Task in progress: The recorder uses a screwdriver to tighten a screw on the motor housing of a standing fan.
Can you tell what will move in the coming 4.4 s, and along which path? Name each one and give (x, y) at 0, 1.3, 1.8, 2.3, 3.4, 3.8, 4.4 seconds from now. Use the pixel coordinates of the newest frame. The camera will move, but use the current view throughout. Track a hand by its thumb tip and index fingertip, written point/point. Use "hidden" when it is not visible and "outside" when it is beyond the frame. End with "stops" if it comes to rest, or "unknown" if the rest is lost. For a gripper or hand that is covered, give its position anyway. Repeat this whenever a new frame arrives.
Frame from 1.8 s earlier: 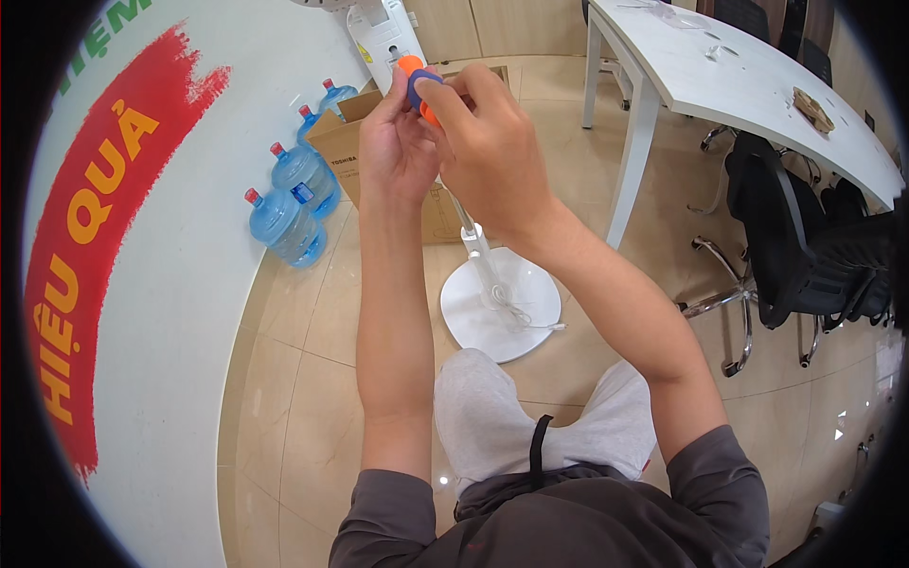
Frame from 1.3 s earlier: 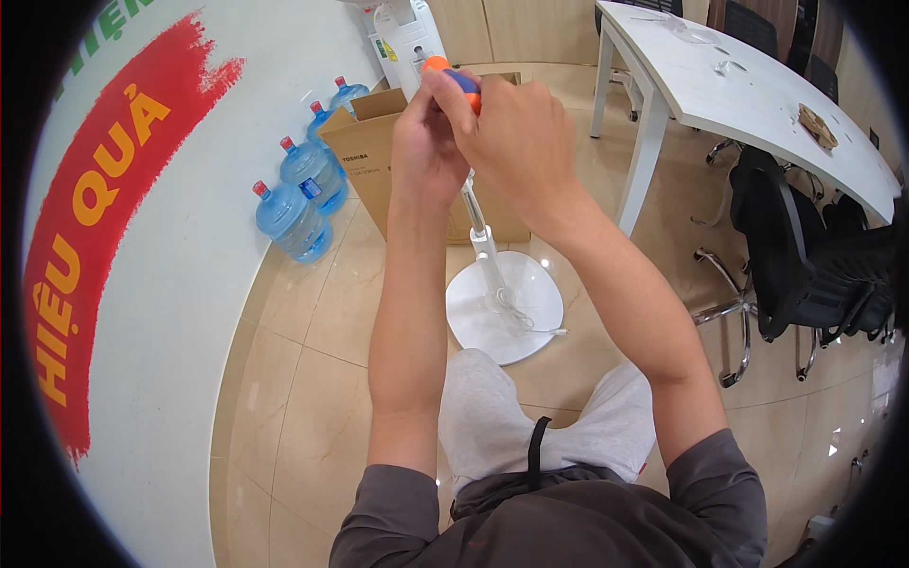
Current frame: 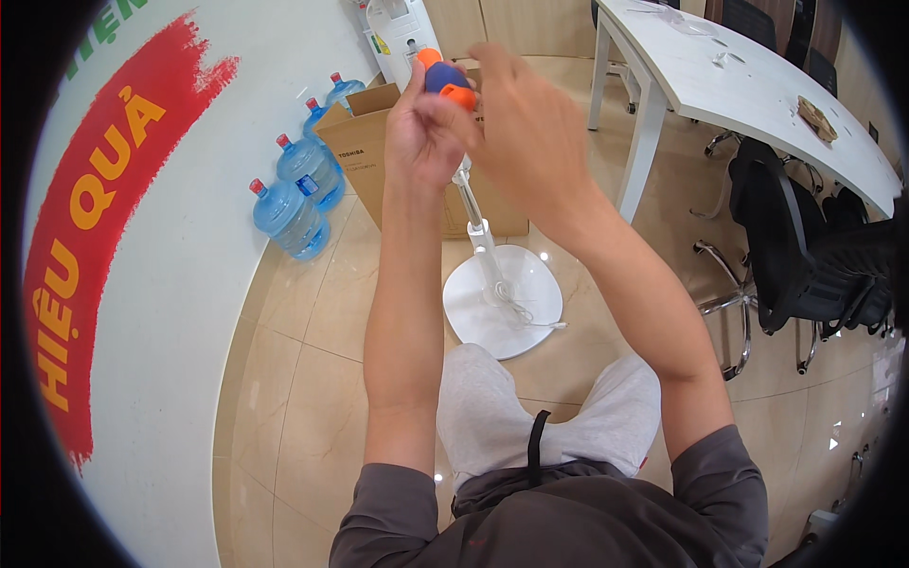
right hand: (432, 95)/(483, 104) (418, 114)/(466, 101) (432, 106)/(471, 92) (435, 88)/(484, 103) (444, 87)/(490, 117) (436, 89)/(490, 112) (439, 92)/(488, 103)

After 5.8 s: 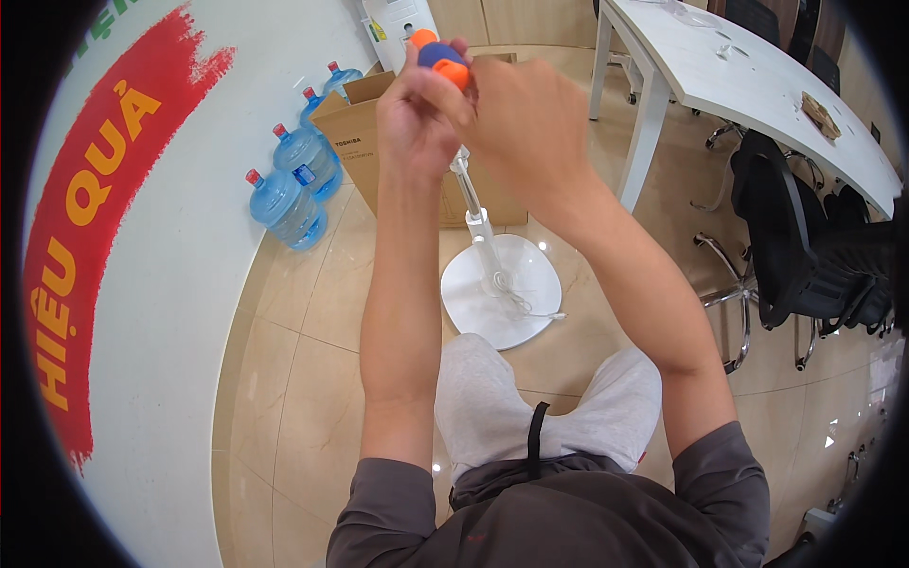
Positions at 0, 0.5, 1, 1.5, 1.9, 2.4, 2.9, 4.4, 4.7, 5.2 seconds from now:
orange and blue screwdriver: (439, 58) (436, 63) (448, 52) (447, 54) (444, 55) (445, 37) (452, 39) (456, 57) (443, 68) (441, 60)
left hand: (388, 52)/(435, 46) (403, 48)/(448, 52) (397, 47)/(450, 55) (400, 56)/(460, 56) (408, 55)/(445, 43) (421, 75)/(387, 79) (447, 84)/(404, 71) (444, 89)/(412, 76) (408, 57)/(443, 56) (403, 55)/(442, 46)
right hand: (422, 92)/(483, 98) (427, 64)/(495, 101) (433, 68)/(495, 110) (440, 77)/(495, 97) (440, 73)/(495, 92) (444, 64)/(485, 60) (454, 65)/(471, 56) (452, 98)/(450, 96) (449, 100)/(443, 92) (456, 97)/(467, 71)

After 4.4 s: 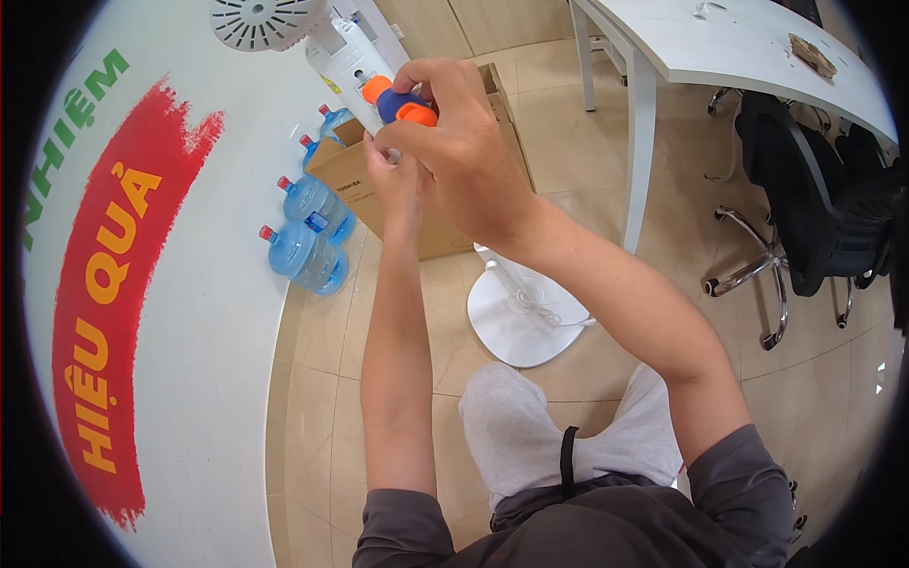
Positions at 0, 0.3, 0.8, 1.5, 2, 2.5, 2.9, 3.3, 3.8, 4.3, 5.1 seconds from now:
left hand: (411, 127)/(380, 119) (356, 111)/(394, 98) (351, 110)/(387, 90) (358, 118)/(387, 101) (361, 112)/(388, 94) (365, 99)/(398, 85) (365, 100)/(401, 84) (357, 100)/(393, 85) (356, 99)/(397, 84) (357, 100)/(394, 86) (354, 106)/(391, 92)
right hand: (404, 147)/(399, 147) (401, 150)/(389, 147) (405, 148)/(406, 118) (386, 165)/(389, 140) (404, 140)/(413, 117) (419, 132)/(423, 98) (412, 131)/(408, 102) (396, 141)/(397, 114) (400, 144)/(393, 106) (400, 139)/(409, 109) (405, 150)/(406, 115)

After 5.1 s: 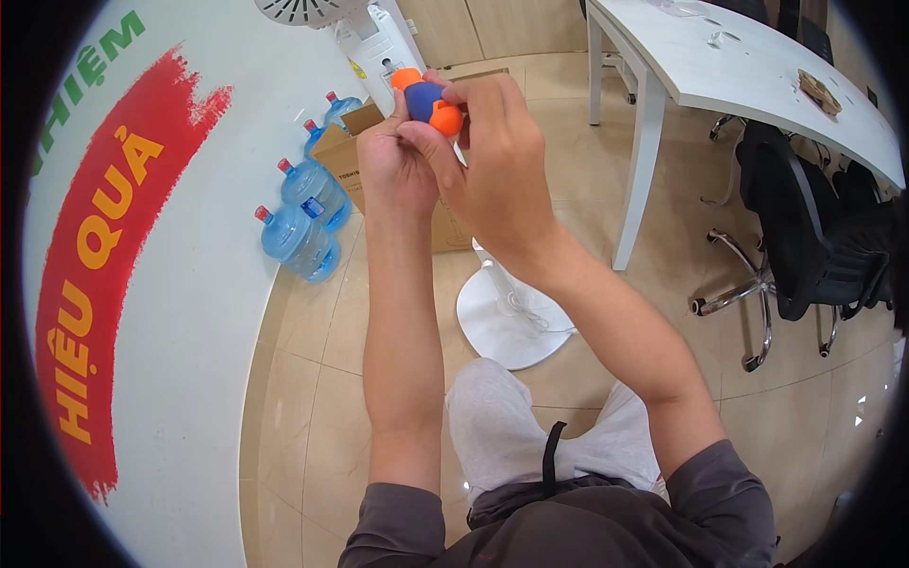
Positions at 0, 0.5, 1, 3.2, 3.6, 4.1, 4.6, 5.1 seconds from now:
right hand: (431, 139)/(438, 105) (415, 137)/(427, 91) (429, 131)/(435, 90) (411, 123)/(428, 100) (400, 105)/(444, 114) (437, 157)/(452, 132) (399, 107)/(454, 148) (420, 140)/(452, 117)

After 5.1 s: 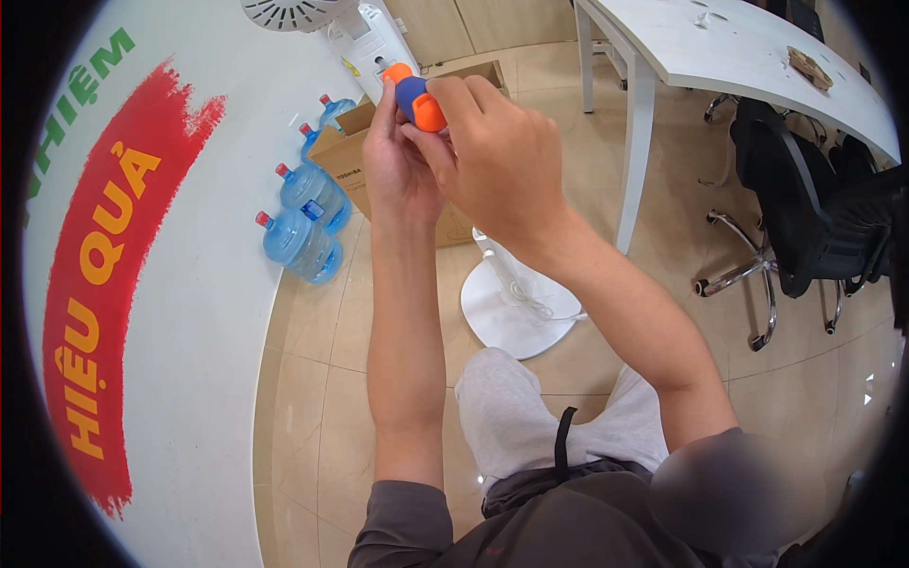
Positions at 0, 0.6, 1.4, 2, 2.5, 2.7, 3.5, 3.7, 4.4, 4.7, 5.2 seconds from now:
orange and blue screwdriver: (412, 95) (391, 96) (391, 91) (397, 97) (387, 94) (386, 100) (391, 96) (388, 98) (394, 94) (391, 103) (393, 88)
left hand: (375, 86)/(419, 85) (368, 84)/(407, 72) (362, 96)/(399, 80) (369, 102)/(404, 89) (360, 106)/(392, 87) (356, 101)/(396, 84) (358, 107)/(396, 85) (358, 106)/(402, 86) (371, 102)/(409, 82) (355, 97)/(400, 84) (356, 102)/(397, 98)
right hand: (415, 131)/(445, 108) (377, 130)/(429, 111) (393, 125)/(429, 120) (427, 140)/(425, 119) (418, 142)/(416, 128) (418, 146)/(419, 133) (412, 136)/(421, 122) (410, 139)/(426, 125) (404, 132)/(428, 118) (397, 142)/(440, 123) (370, 121)/(434, 127)

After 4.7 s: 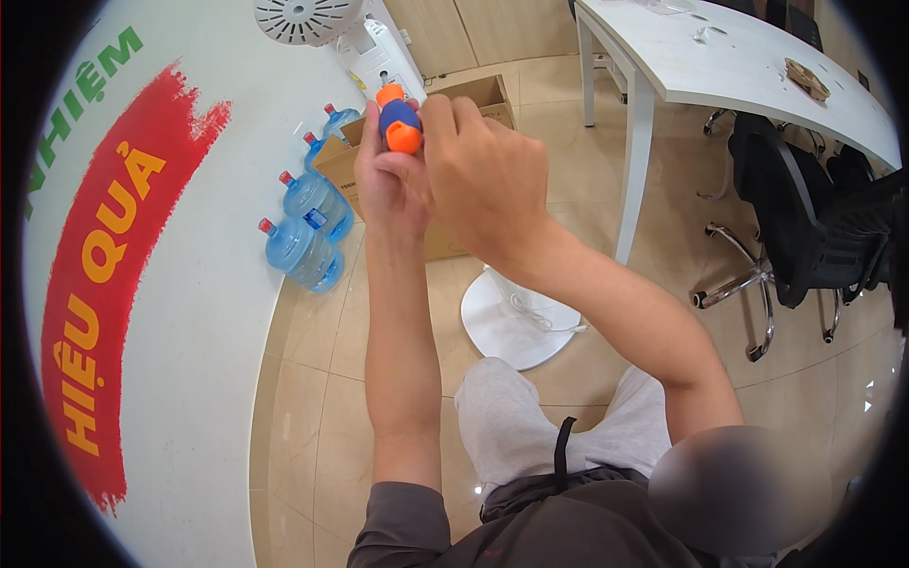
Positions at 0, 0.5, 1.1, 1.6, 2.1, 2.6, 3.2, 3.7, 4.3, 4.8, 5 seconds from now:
right hand: (403, 156)/(445, 138) (378, 135)/(439, 143) (399, 152)/(429, 132) (395, 157)/(441, 145) (395, 144)/(432, 133) (393, 155)/(430, 125) (394, 156)/(434, 126) (394, 146)/(443, 132) (389, 148)/(447, 144) (388, 143)/(433, 138) (385, 144)/(439, 141)

